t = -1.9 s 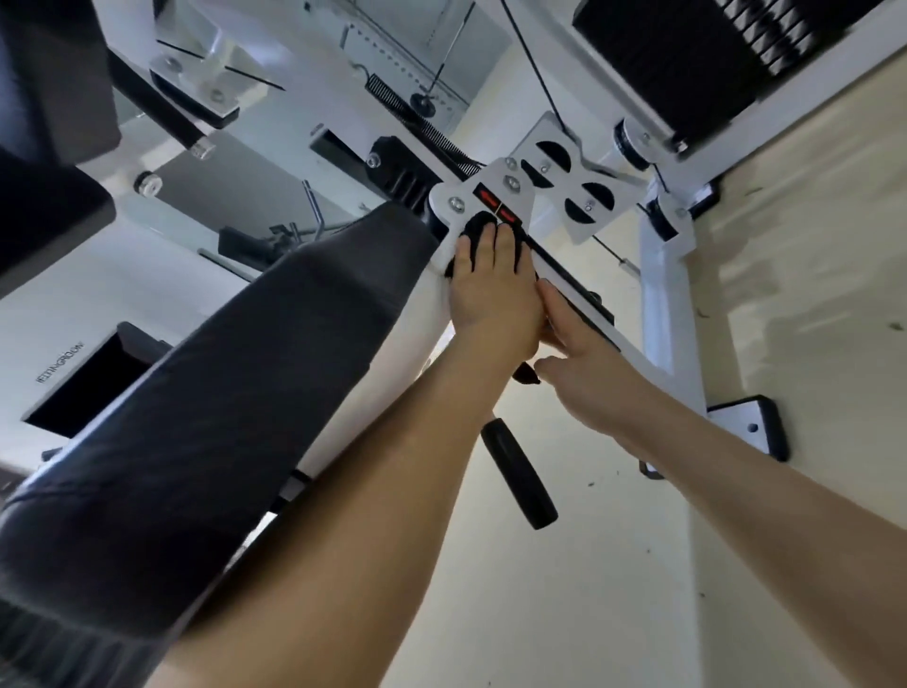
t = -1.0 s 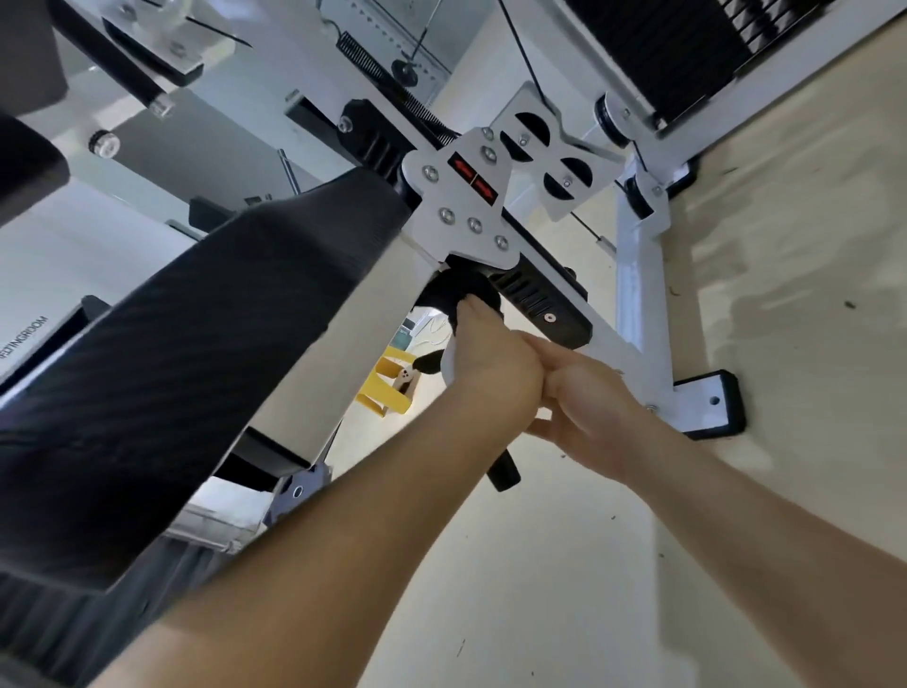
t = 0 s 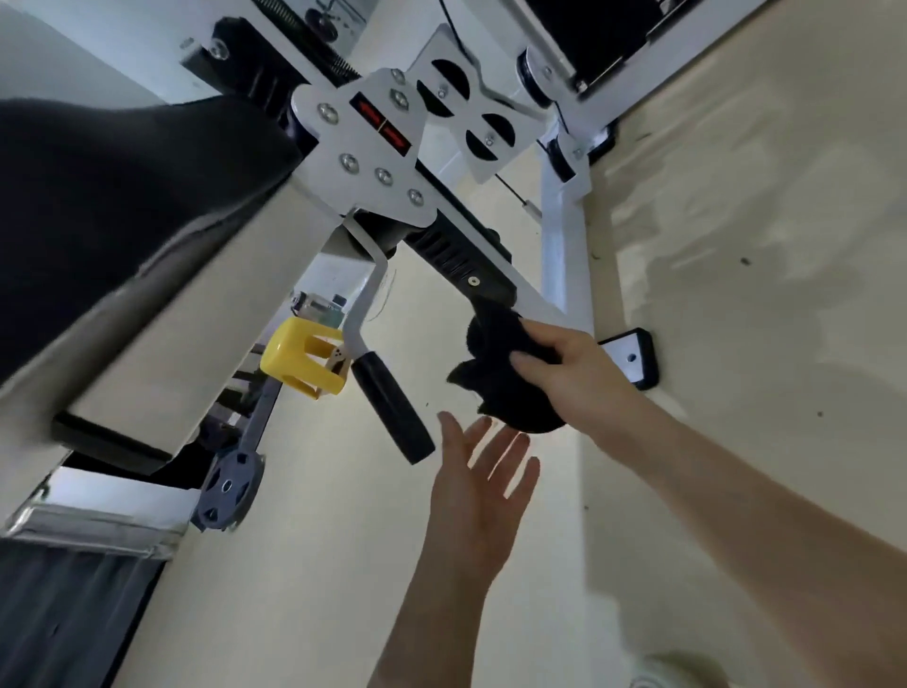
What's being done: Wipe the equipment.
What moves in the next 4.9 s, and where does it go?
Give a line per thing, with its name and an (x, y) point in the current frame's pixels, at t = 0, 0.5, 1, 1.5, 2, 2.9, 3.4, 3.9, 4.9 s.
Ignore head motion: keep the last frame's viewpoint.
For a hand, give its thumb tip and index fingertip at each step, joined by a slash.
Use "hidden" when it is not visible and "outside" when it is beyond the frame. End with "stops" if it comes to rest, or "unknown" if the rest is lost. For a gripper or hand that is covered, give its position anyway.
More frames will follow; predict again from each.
black cleaning cloth: (503, 372) (527, 325) (522, 328) (525, 311) (537, 324) (576, 354) (581, 346) (601, 342) (610, 332)
left hand: (456, 403)/(497, 412) (513, 358)/(519, 336) (535, 340)/(516, 324) (530, 342)/(522, 345) (535, 353)/(527, 337) (579, 391)/(581, 364) (583, 374)/(593, 364) (609, 373)/(599, 372) (631, 373)/(632, 347)
right hand: (514, 357)/(480, 334) (534, 339)/(521, 311) (537, 321)/(533, 317) (529, 317)/(527, 290) (558, 334)/(551, 293) (603, 335)/(589, 324) (593, 327)/(577, 310) (621, 356)/(621, 332) (629, 359)/(613, 322)

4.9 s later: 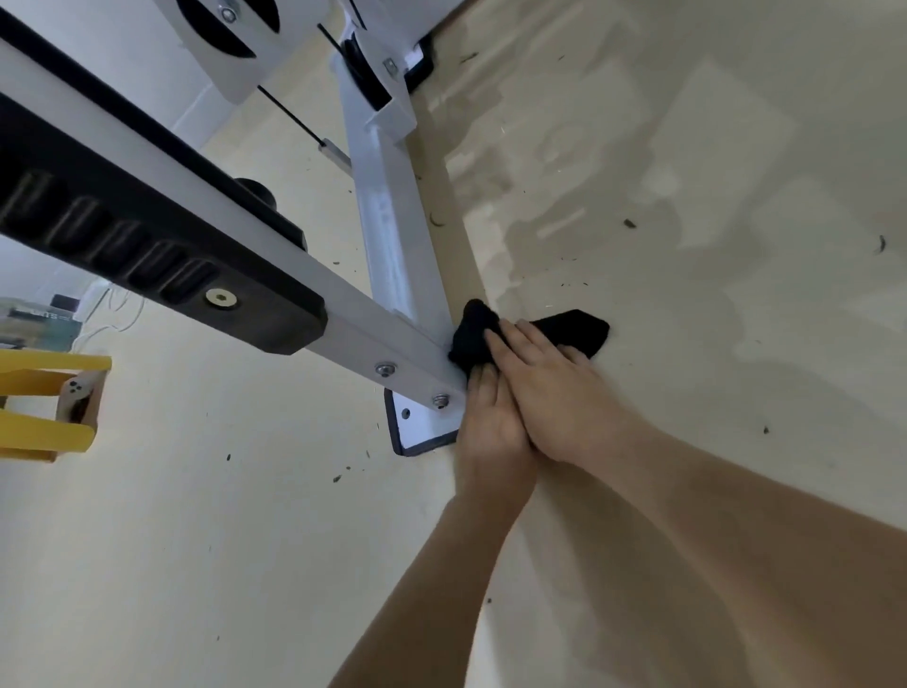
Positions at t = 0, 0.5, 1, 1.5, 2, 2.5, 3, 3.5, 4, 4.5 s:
black cleaning cloth: (479, 338) (478, 380) (422, 435) (457, 451) (499, 398) (408, 414) (498, 425) (517, 355) (680, 510) hidden
left hand: (517, 395)/(509, 354) (501, 449)/(512, 414) (419, 441)/(435, 399) (463, 484)/(454, 424) (506, 444)/(497, 397) (385, 408)/(391, 381) (509, 470)/(482, 418) (531, 424)/(519, 382) (646, 508)/(638, 497) unknown
right hand: (512, 376)/(481, 323) (509, 426)/(491, 381) (445, 482)/(430, 414) (469, 446)/(450, 415) (535, 438)/(514, 395) (445, 493)/(418, 415) (544, 451)/(509, 393) (542, 415)/(516, 374) (671, 437)/(648, 413) unknown

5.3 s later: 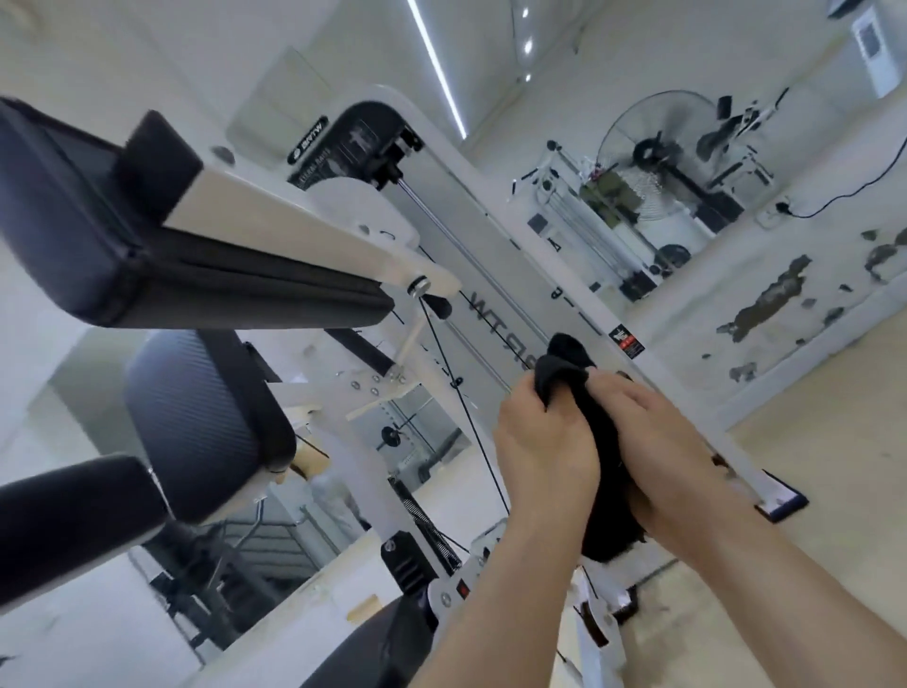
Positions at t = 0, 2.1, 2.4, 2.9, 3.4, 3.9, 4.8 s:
black cleaning cloth: (595, 440) (263, 158) (315, 137) (394, 213) (408, 231) (414, 280) (438, 287)
left hand: (561, 379)/(586, 393) (170, 123)/(229, 126) (164, 116)/(208, 124) (322, 198)/(310, 226) (380, 241)/(360, 246) (391, 236)/(367, 238) (426, 253)/(419, 258)
right hand: (579, 373)/(551, 377) (244, 164)/(277, 157) (217, 185)/(249, 212) (357, 237)/(356, 242) (406, 244)/(389, 223) (418, 268)/(406, 247) (435, 284)/(434, 259)

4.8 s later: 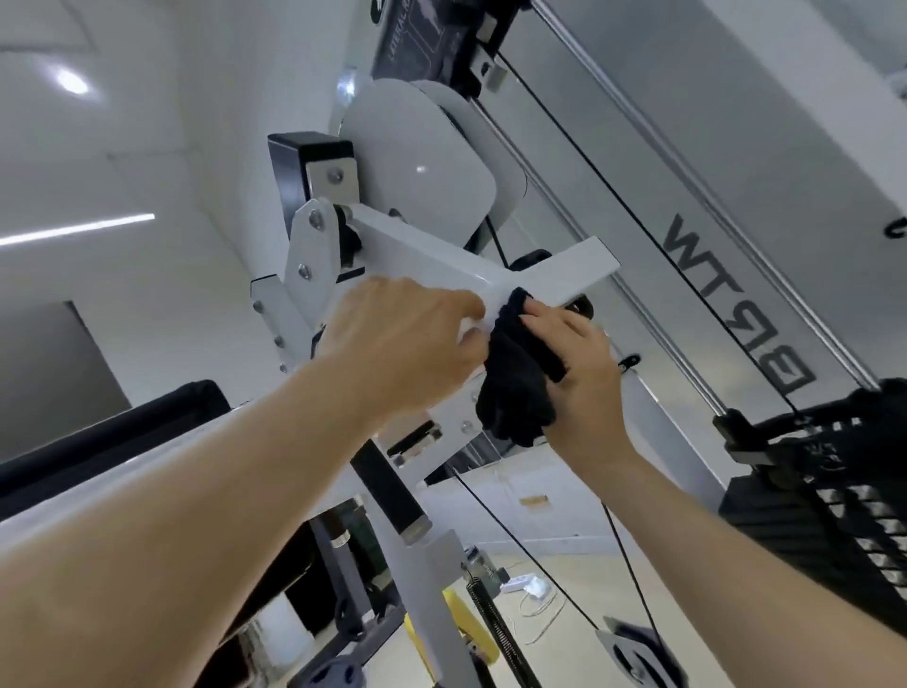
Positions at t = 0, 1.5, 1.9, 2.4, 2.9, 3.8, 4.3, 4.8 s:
black cleaning cloth: (516, 372) (486, 450) (508, 452) (423, 482) (347, 501) (175, 605) (101, 669) (95, 642)
left hand: (475, 320)/(476, 309) (479, 384)/(504, 292) (456, 373)/(435, 315) (352, 376)/(353, 357) (244, 536)/(280, 531) outside/(210, 557) outside/(163, 671) outside/(88, 614)
right hand: (515, 356)/(512, 306) (492, 399)/(495, 345) (462, 366)/(433, 296) (394, 398)/(367, 359) (379, 481)/(367, 475) (216, 580)/(185, 596) (160, 605)/(162, 586) (141, 621)/(110, 602)

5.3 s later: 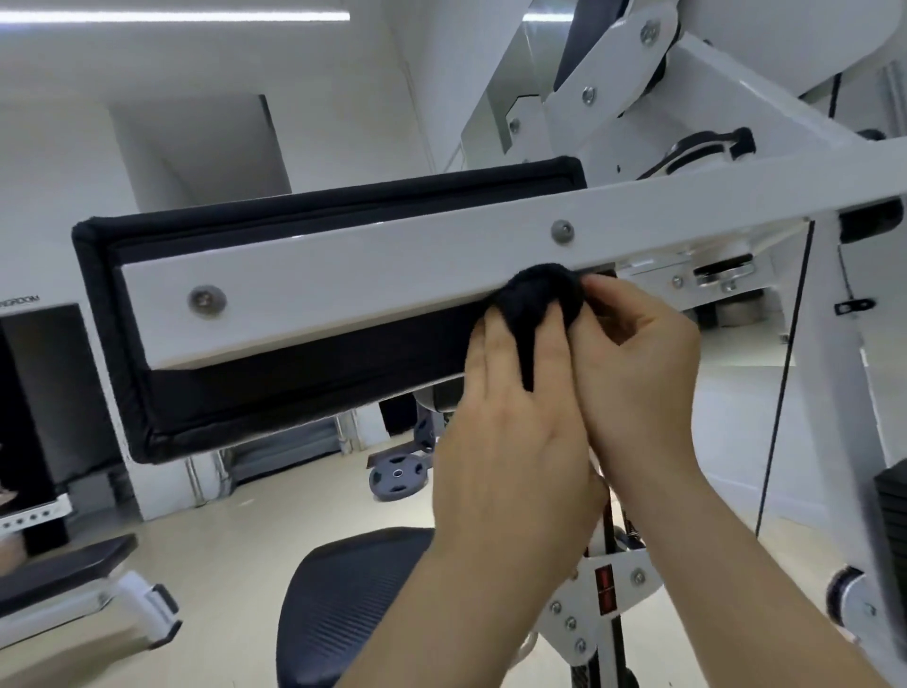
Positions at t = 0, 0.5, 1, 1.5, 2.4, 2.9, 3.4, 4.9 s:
black cleaning cloth: (536, 305) (528, 309) (391, 343) (260, 385) (363, 385) outside outside (209, 370)
left hand: (575, 414)/(547, 285) (579, 401)/(541, 286) (476, 440)/(407, 345) (314, 474)/(272, 419) (351, 498)/(360, 363) outside outside (236, 367)/(240, 361)
right hand: (565, 293)/(545, 279) (562, 296)/(557, 285) (437, 340)/(430, 313) (263, 379)/(259, 372) (400, 367)/(380, 325) (22, 99)/(25, 75) outside (229, 350)/(240, 354)

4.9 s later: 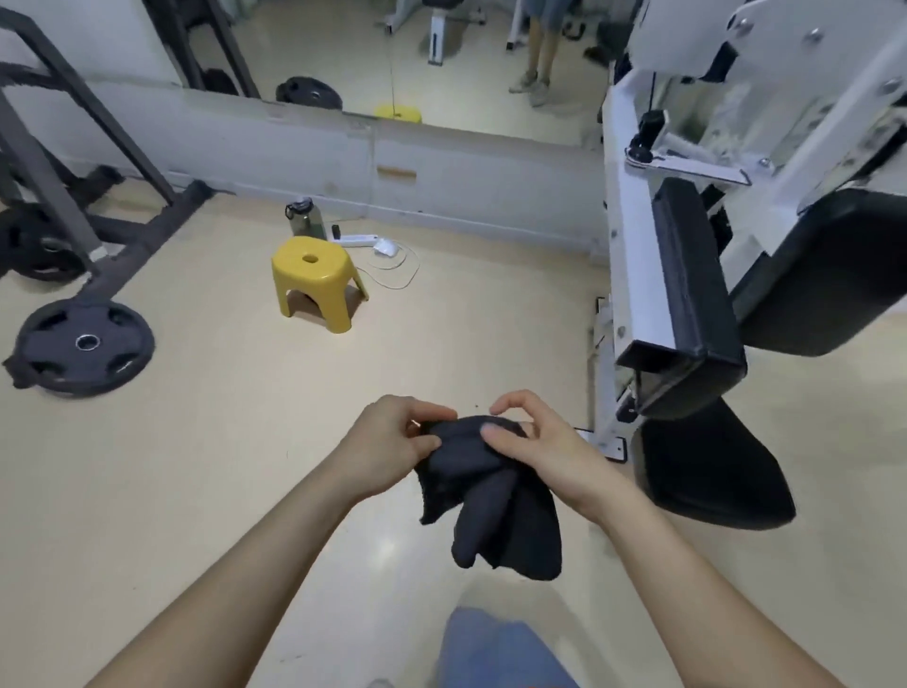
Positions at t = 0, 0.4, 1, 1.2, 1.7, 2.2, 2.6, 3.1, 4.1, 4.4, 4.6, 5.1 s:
black cleaning cloth: (490, 494) (502, 377) (560, 374) (531, 391) (560, 436) (598, 414) (633, 376) (633, 402) (660, 490) (658, 499) (659, 476) (651, 452)
left hand: (433, 439)/(461, 425) (472, 336)/(472, 338) (559, 324)/(555, 327) (583, 360)/(574, 359) (585, 426)/(585, 430) (605, 400)/(609, 406) (641, 366)/(637, 365) (640, 384)/(649, 398) (633, 470)/(652, 491) (626, 480)/(640, 487) (651, 497)/(664, 502) (647, 498)/(667, 502)
right hand: (482, 427)/(487, 416) (518, 399)/(523, 393) (590, 411)/(571, 417) (577, 457)/(558, 449) (568, 447)/(576, 449) (614, 427)/(621, 433) (637, 376)/(655, 380) (646, 417)/(662, 413) (650, 474)/(668, 495) (646, 460)/(662, 493) (663, 465)/(680, 509) (663, 469)/(671, 474)

